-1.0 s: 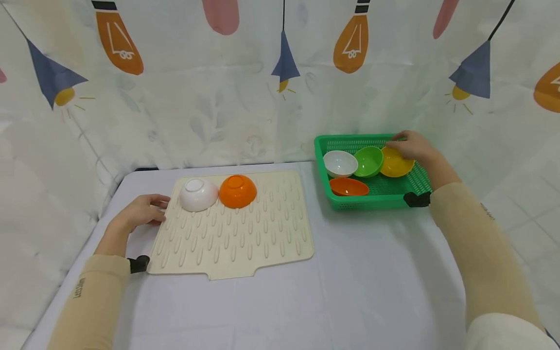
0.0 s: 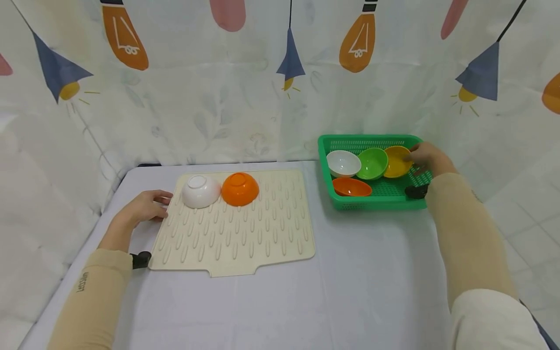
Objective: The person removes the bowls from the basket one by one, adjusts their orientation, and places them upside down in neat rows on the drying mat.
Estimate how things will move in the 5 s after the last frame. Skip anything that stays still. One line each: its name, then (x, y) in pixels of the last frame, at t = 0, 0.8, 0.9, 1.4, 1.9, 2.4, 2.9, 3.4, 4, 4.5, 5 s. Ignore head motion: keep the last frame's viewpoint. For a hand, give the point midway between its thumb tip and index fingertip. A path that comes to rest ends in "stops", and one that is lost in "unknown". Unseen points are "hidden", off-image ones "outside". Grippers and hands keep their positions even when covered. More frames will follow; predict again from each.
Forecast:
yellow bowl: (396, 161) (405, 163) (407, 160) (404, 145) (363, 141) (318, 160) (285, 183) (274, 200) (274, 204) (275, 206) (273, 210)
left hand: (158, 207) (157, 207) (157, 206) (157, 207) (158, 207) (158, 207) (157, 207) (156, 208) (186, 190) (237, 199) (247, 202)
right hand: (403, 154) (416, 152) (418, 150) (415, 136) (373, 132) (328, 152) (292, 174) (281, 192) (280, 196) (281, 199) (280, 202)

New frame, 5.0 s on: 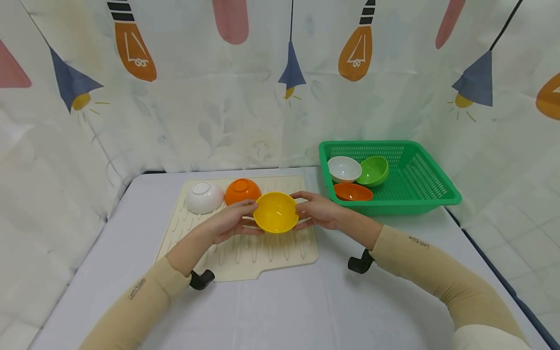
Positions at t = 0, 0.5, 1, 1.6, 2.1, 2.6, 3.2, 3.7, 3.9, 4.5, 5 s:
yellow bowl: (276, 213) (275, 212) (273, 216) (277, 219) (278, 220) (276, 218) (273, 213) (275, 204) (276, 199) (278, 192) (279, 194)
left hand: (250, 206) (248, 205) (252, 214) (262, 232) (266, 234) (266, 222) (263, 216) (263, 206) (265, 201) (268, 192) (269, 194)
right hand: (282, 206) (280, 204) (282, 199) (277, 201) (276, 208) (275, 204) (273, 204) (270, 204) (272, 199) (274, 190) (273, 194)

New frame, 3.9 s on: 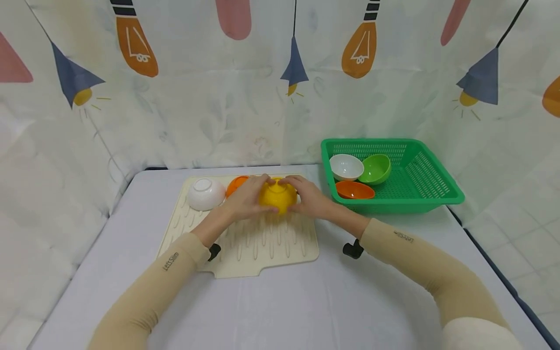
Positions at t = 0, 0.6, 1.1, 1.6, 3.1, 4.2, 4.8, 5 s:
left hand: (267, 199) (269, 190) (270, 192) (260, 188) (159, 207) (161, 215) stops
right hand: (273, 197) (275, 187) (275, 191) (275, 192) (350, 150) (381, 153) (386, 156) (393, 153)

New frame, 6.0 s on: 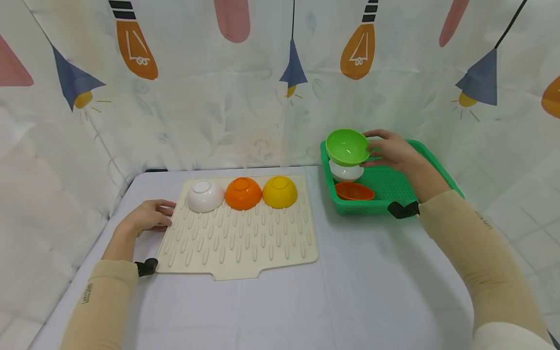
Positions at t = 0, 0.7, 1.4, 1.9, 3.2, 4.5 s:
green bowl: (347, 148) (299, 174) (283, 191) (278, 198) (272, 208) (280, 220)
left hand: (161, 216) (161, 217) (168, 197) (216, 194) (245, 200) (265, 232)
right hand: (357, 141) (307, 168) (290, 183) (285, 190) (278, 195) (275, 207)

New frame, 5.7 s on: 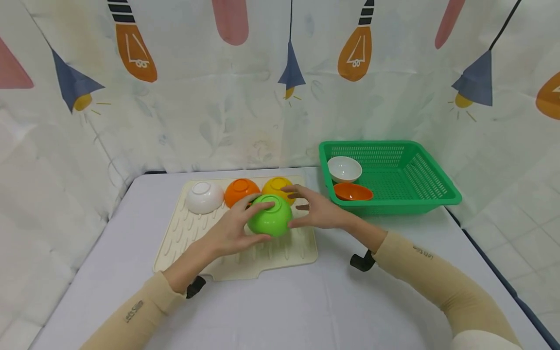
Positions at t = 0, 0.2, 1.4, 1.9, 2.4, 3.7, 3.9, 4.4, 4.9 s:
green bowl: (270, 216) (267, 217) (210, 230) (201, 230) stops
left hand: (264, 224) (259, 225) (194, 235) (182, 235) (176, 222) (156, 224) stops
right hand: (275, 208) (267, 214) (202, 231) (194, 228) (200, 231) (262, 203) (288, 179) (345, 164) (355, 186)

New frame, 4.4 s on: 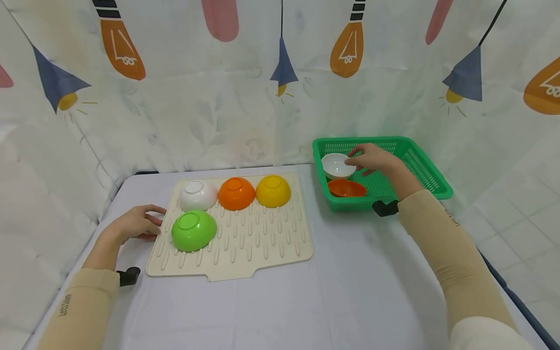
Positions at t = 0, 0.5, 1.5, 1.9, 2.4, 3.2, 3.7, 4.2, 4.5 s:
orange bowl: (347, 190) (347, 190) (356, 177) (336, 168) (301, 181) (282, 199) (279, 198) (276, 203) (275, 204)
left hand: (149, 225) (149, 226) (149, 225) (149, 225) (149, 225) (145, 192) (210, 185) (246, 195) (245, 197)
right hand: (338, 161) (349, 183) (357, 167) (338, 160) (305, 174) (287, 190) (285, 191) (281, 195) (280, 195)

